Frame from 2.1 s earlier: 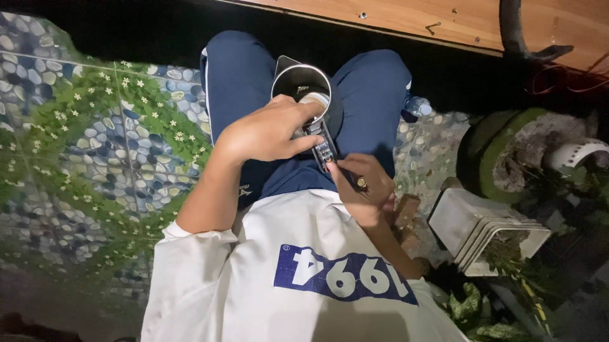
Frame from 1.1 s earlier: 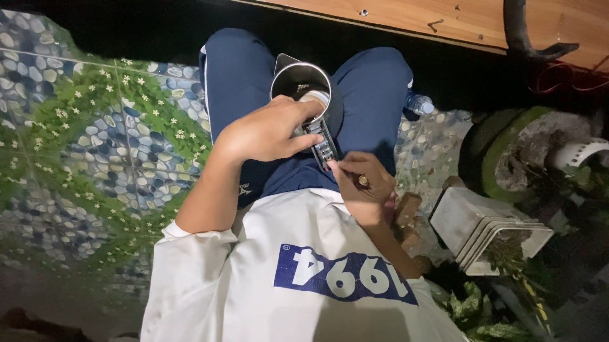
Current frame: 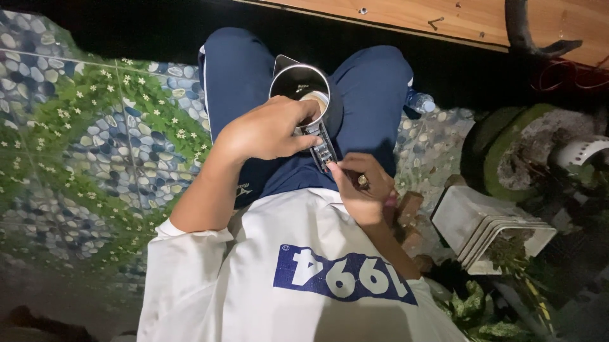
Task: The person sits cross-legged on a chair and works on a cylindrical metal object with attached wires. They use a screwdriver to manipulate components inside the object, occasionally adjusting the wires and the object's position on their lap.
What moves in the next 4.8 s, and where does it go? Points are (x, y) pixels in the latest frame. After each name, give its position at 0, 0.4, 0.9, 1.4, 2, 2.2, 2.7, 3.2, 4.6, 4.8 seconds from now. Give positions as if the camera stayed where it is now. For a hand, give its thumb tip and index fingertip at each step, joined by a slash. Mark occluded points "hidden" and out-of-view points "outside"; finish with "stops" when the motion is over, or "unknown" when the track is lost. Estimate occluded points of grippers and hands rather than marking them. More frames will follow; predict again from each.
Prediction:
brass-capped screwdriver: (357, 179) (359, 179) (377, 176) (366, 179) (357, 178) (357, 177) (356, 176) (353, 182) (356, 199) (358, 206)
left hand: (314, 140)/(316, 121) (315, 142)/(314, 127) (316, 148)/(316, 129) (314, 144)/(314, 125) (311, 145)/(312, 127) (313, 143)/(312, 127) (315, 141)/(313, 130) (312, 142)/(311, 131) (321, 121)/(326, 124) (322, 121)/(328, 125)
right hand: (330, 161)/(337, 166) (330, 160)/(341, 163) (345, 166)/(361, 156) (335, 169)/(346, 161) (331, 164)/(339, 162) (330, 164)/(338, 161) (329, 163)/(339, 163) (330, 166)/(338, 164) (338, 181)/(343, 185) (339, 194)/(341, 195)

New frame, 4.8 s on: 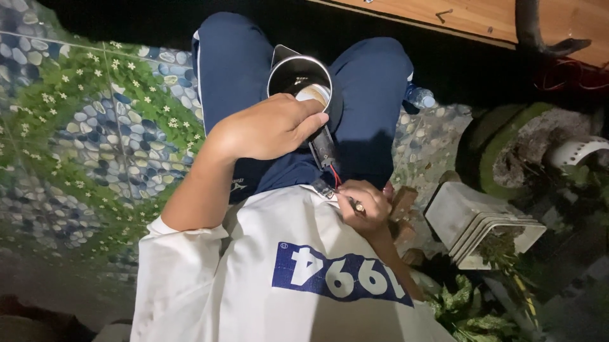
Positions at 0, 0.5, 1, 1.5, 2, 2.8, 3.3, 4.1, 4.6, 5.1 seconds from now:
brass-capped screwdriver: (355, 203) (353, 185) (353, 183) (357, 179) stops
left hand: (322, 116)/(327, 120) (323, 118)/(323, 120) (318, 157)/(317, 121) (319, 150)/(316, 122) (320, 152)/(315, 124) (319, 142)/(316, 121) (316, 144)/(315, 122) (324, 152)/(318, 117) (326, 153)/(315, 120) (323, 154)/(313, 122)
right hand: (336, 190)/(338, 192) (331, 164)/(336, 169) (329, 164)/(334, 169) (329, 159)/(336, 169) (329, 158)/(337, 169) (330, 156)/(337, 170) (327, 159)/(337, 171) (323, 162)/(334, 170) (327, 159)/(336, 170) (328, 159)/(338, 172)

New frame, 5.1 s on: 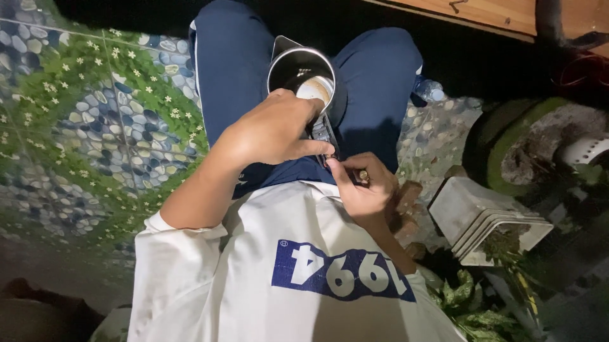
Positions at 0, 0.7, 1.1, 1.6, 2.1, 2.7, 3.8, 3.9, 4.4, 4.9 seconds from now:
brass-capped screwdriver: (360, 175) (465, 120) (551, 7) outside outside outside hidden hidden hidden (359, 174)
curved black plastic handle cover: (549, 19) (549, 19) (549, 19) outside outside stops
left hand: (327, 152)/(317, 118) (321, 154)/(310, 116) (326, 158)/(299, 134) (327, 157)/(306, 130) (329, 159)/(305, 134) (329, 157)/(307, 132) (330, 153)/(322, 116) (331, 154)/(322, 117) (330, 154)/(323, 120) (330, 156)/(320, 122)
right hand: (331, 157)/(342, 170) (434, 97)/(453, 90) outside outside outside outside (334, 158)/(335, 159) (329, 157)/(333, 161) (326, 156)/(327, 160) (325, 158)/(333, 160)

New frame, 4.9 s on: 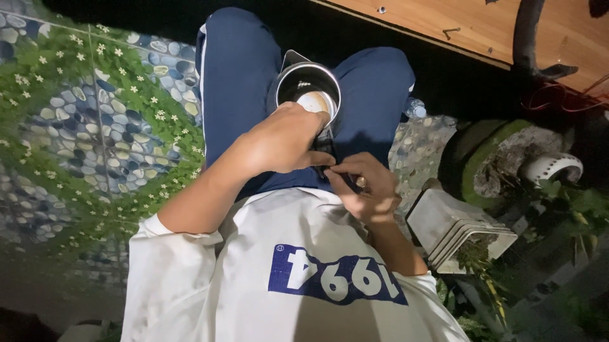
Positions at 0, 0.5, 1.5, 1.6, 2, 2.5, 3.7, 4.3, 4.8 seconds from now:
brass-capped screwdriver: (360, 181) (370, 181) (356, 198) (360, 197) (360, 207) (355, 205) (333, 213) (357, 198) (369, 215)
left hand: (332, 163)/(322, 130) (332, 163)/(321, 131) (338, 159)/(318, 140) (338, 161)/(315, 145) (342, 158)/(313, 151) (343, 156)/(316, 149) (342, 158)/(314, 155) stops
right hand: (328, 165)/(335, 166) (344, 174)/(346, 166) (359, 224)/(365, 204) (360, 219)/(367, 199) (357, 214)/(358, 198) (354, 212)/(350, 195) (318, 209)/(323, 209) (349, 188)/(345, 189) (361, 219)/(375, 219)

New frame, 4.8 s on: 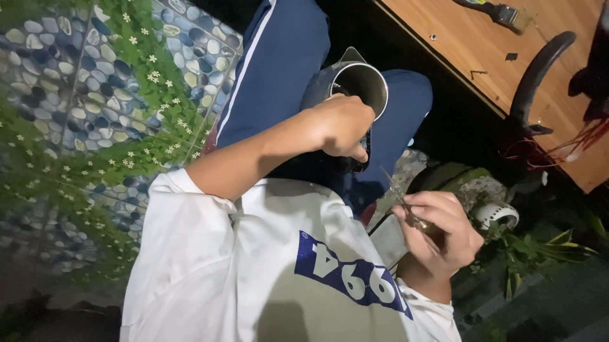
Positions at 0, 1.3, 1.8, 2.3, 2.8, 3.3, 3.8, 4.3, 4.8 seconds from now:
brass-capped screwdriver: (404, 204) (397, 196) (400, 198) (403, 198) (411, 192) (400, 191) (384, 186) (372, 178) (364, 176)
right hand: (395, 207)/(410, 208) (394, 200)/(400, 192) (397, 204)/(405, 197) (401, 204)/(409, 199) (413, 192)/(422, 191) (401, 194)/(415, 191) (382, 204)/(390, 180) (370, 197)/(369, 183) (359, 204)/(341, 193)

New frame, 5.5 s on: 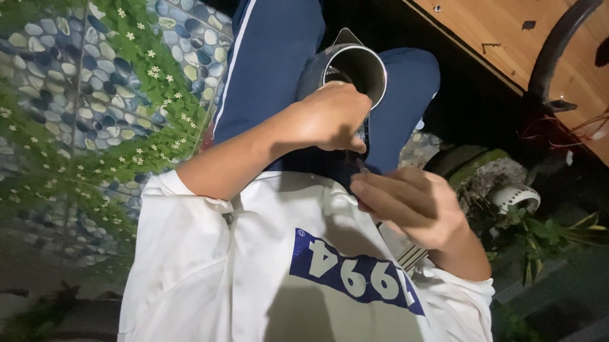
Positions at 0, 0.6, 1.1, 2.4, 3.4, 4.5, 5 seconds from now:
brass-capped screwdriver: (364, 170) hidden hidden (369, 164) (364, 163) (362, 162) (375, 164)
right hand: (369, 214)/(349, 192) (350, 196)/(324, 182) (343, 197)/(322, 188) (375, 169)/(379, 163) (381, 180)/(372, 169) (376, 178)/(370, 169) (384, 167)/(386, 154)

